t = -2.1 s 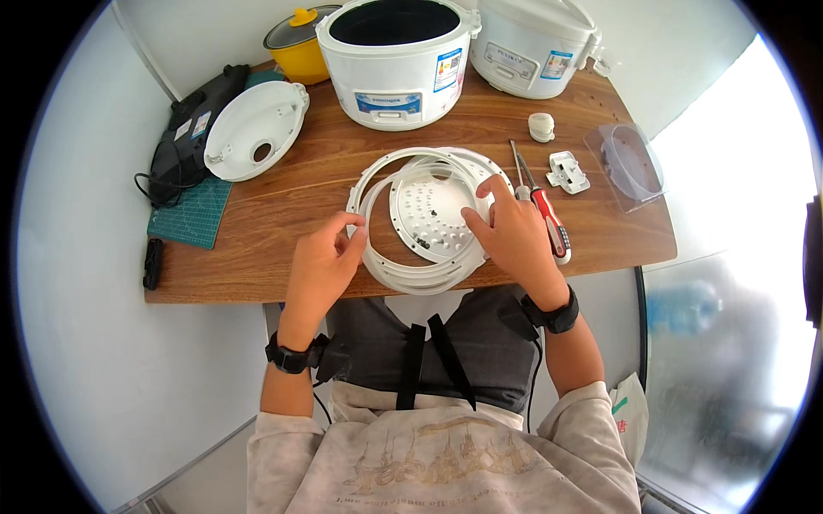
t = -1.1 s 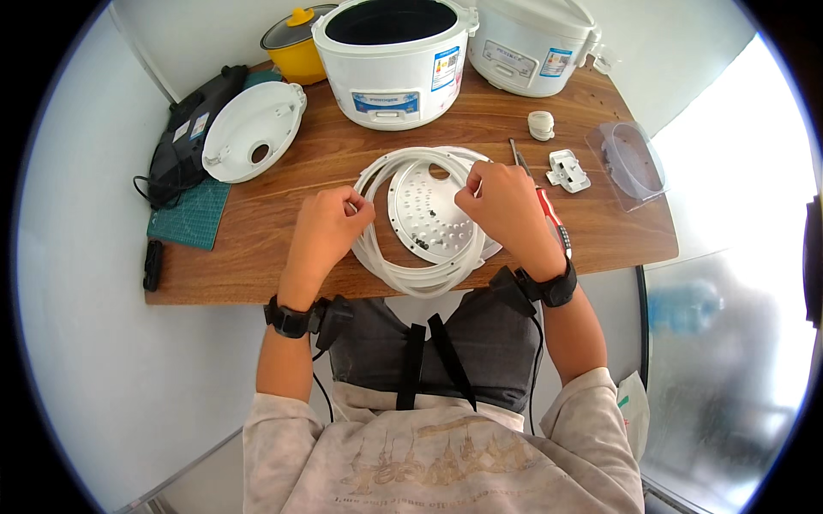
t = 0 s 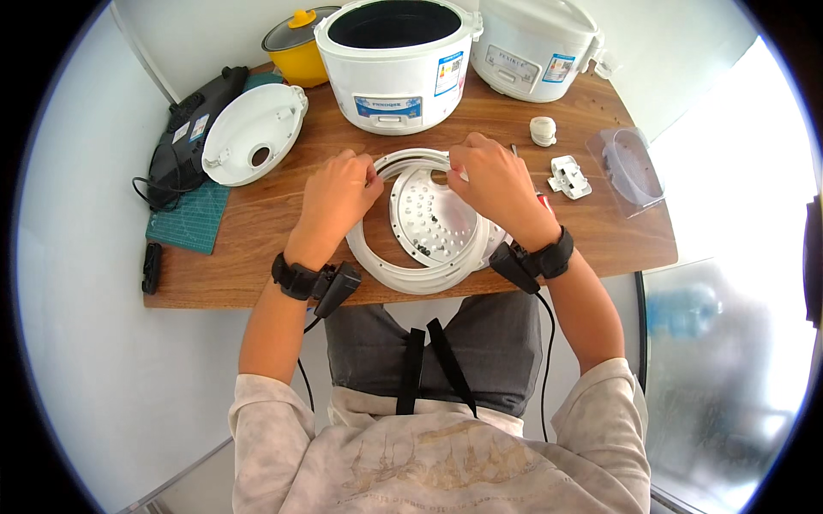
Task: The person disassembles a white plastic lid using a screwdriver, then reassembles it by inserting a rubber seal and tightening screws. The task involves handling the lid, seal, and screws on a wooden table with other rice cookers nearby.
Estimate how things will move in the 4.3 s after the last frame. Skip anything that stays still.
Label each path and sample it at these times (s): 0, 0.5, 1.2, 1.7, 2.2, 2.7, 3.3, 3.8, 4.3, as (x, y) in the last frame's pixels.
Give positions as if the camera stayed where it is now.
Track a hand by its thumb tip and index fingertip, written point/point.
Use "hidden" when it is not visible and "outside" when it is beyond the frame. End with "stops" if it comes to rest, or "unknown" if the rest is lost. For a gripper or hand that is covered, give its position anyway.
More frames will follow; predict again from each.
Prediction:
left hand: (376, 178)/(364, 179) (377, 170)/(364, 173) (378, 169)/(369, 168) (382, 167)/(375, 162) stops
right hand: (458, 173)/(464, 172) (453, 161)/(461, 164) (439, 165)/(448, 160) (440, 153)/(451, 153) (441, 156)/(443, 152) (459, 170)/(449, 161) (491, 263)/(476, 240) (483, 257)/(470, 248) (489, 269)/(478, 260)

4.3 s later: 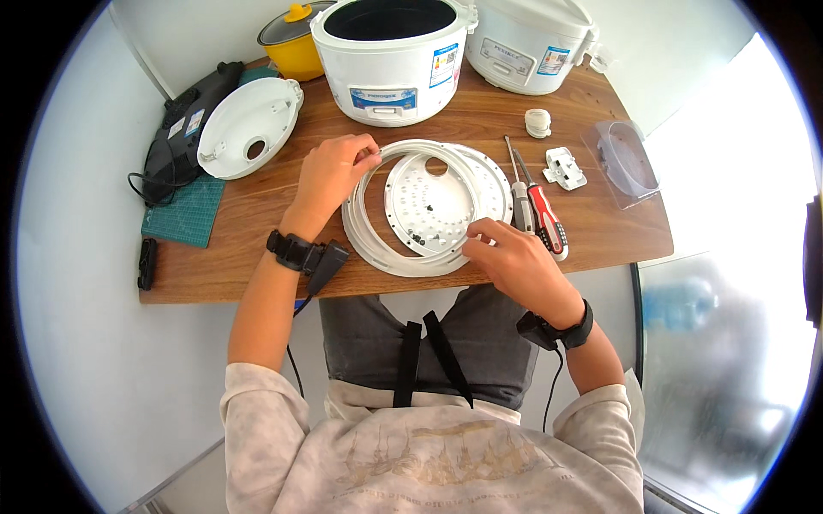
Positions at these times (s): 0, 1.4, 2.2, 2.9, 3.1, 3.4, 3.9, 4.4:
right hand: (485, 258)/(473, 249) (464, 193)/(469, 174) (462, 168)/(464, 171) (459, 159)/(471, 165) (462, 158)/(475, 157) (458, 161)/(469, 155) (459, 163)/(471, 157) (455, 174)/(478, 168)

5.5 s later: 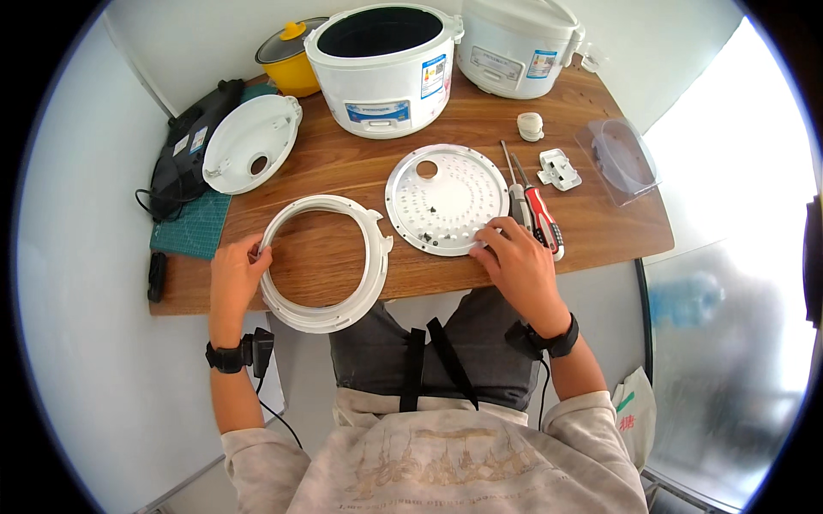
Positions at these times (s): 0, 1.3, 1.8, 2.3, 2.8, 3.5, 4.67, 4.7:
translucent rubber seal ring: (320, 263) (364, 266) (363, 266) (358, 265) (360, 263) (352, 252) stops
white plastic lid ring frame: (323, 263) (365, 266) (365, 267) (363, 266) (362, 264) (353, 258) stops
round dimpled metal lid plate: (447, 199) (471, 186) stops
left hand: (267, 249)/(264, 239) (315, 270)/(305, 239) (314, 268)/(304, 238) (314, 268)/(306, 239) (319, 277)/(312, 252) (368, 300)/(372, 284) (364, 299)/(367, 271) (363, 299)/(368, 273)
right hand: (477, 250)/(486, 242) (409, 249)/(416, 231) (418, 228)/(420, 220) (401, 248)/(399, 237) (409, 225)/(405, 209) (415, 271)/(396, 258) (421, 253)/(419, 252) (421, 252)/(419, 252)

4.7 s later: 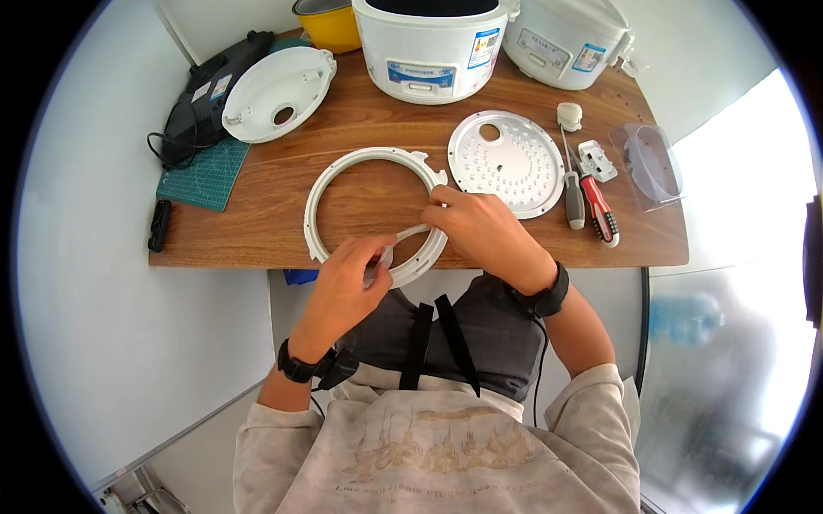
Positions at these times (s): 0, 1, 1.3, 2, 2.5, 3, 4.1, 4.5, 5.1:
left hand: (382, 267)/(391, 240) (390, 285)/(391, 267) (370, 276)/(370, 262) (317, 204)/(315, 190) (386, 162)/(390, 151) (383, 154)/(380, 146) (387, 160)/(385, 151) (387, 162)/(384, 150) (377, 158)/(379, 148)
right hand: (449, 224)/(447, 224) (454, 237)/(437, 226) (451, 248)/(433, 236) (431, 182)/(446, 173) (429, 180)/(431, 172) (429, 168)/(438, 165) (417, 163)/(424, 160) stops

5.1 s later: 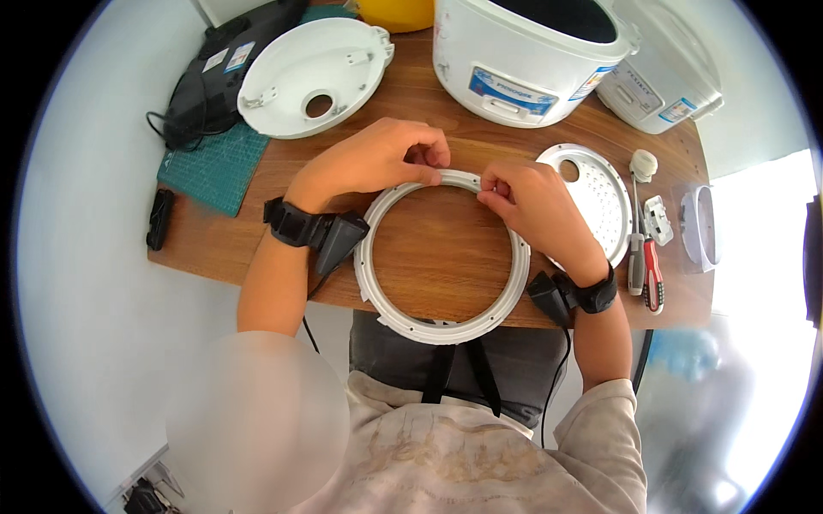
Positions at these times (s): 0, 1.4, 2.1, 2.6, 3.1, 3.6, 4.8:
translucent rubber seal ring: (442, 254) (440, 250) (441, 249) (431, 236) (422, 219) stops
white plastic lid ring frame: (442, 256) (440, 251) (442, 250) (433, 238) (425, 221) stops
round dimpled metal lid plate: (584, 207) (584, 207) (584, 207) (584, 207) (571, 202) (562, 244) (555, 261)
left hand: (436, 179)/(439, 166) (418, 328)/(416, 317) (445, 332)/(446, 316) (435, 316)/(437, 301) (425, 293)/(432, 272) (424, 290)/(431, 268) (391, 276)/(393, 270)
right hand: (483, 196)/(492, 189) (487, 184)/(493, 184) (482, 183)/(486, 185) (544, 231)/(549, 221) (591, 280)/(591, 266) (580, 323)/(580, 310) (583, 318)/(566, 331)

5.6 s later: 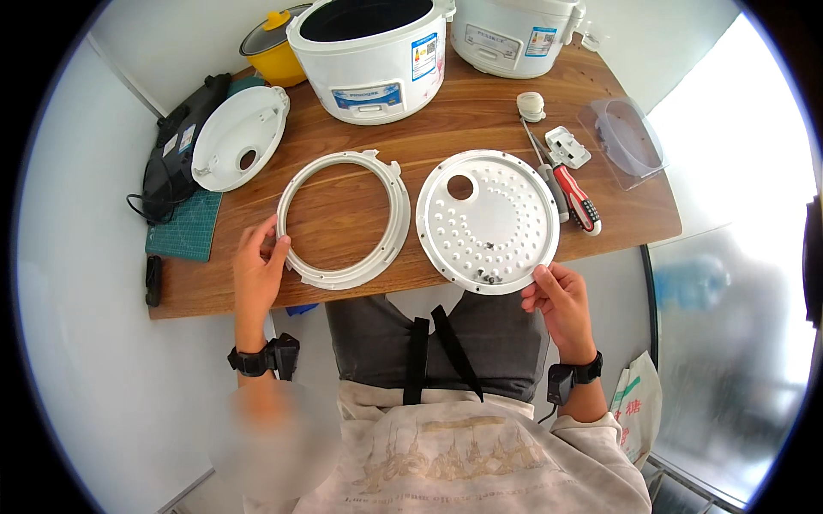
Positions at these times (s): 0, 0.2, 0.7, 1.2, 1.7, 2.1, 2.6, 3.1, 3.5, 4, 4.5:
translucent rubber seal ring: (341, 218) (359, 218) (373, 226) hidden hidden hidden hidden hidden hidden hidden hidden
white plastic lid ring frame: (343, 220) (361, 219) (420, 229) (427, 228) (428, 228) (426, 225) (426, 225) (427, 225) (428, 223) stops
round dimpled metal lid plate: (487, 222) (478, 219) (449, 222) (429, 225) (429, 224) (427, 221) (427, 223) (428, 222) (428, 221) (429, 218) (431, 215)
left hand: (285, 238)/(277, 217) (304, 242)/(297, 217) (359, 253)/(354, 226) (360, 231)/(356, 213) (360, 234)/(355, 221) (357, 238)/(353, 220) (359, 239)/(354, 220) (364, 245)/(358, 226) (365, 244)/(363, 221) (366, 243)/(369, 230) (368, 241)/(371, 232)
right hand: (540, 266)/(526, 276) (535, 263)/(521, 274) (510, 256)/(497, 270) (487, 259)/(478, 278) (484, 257)/(486, 282) (477, 257)/(480, 283) (483, 253)/(495, 262) stops

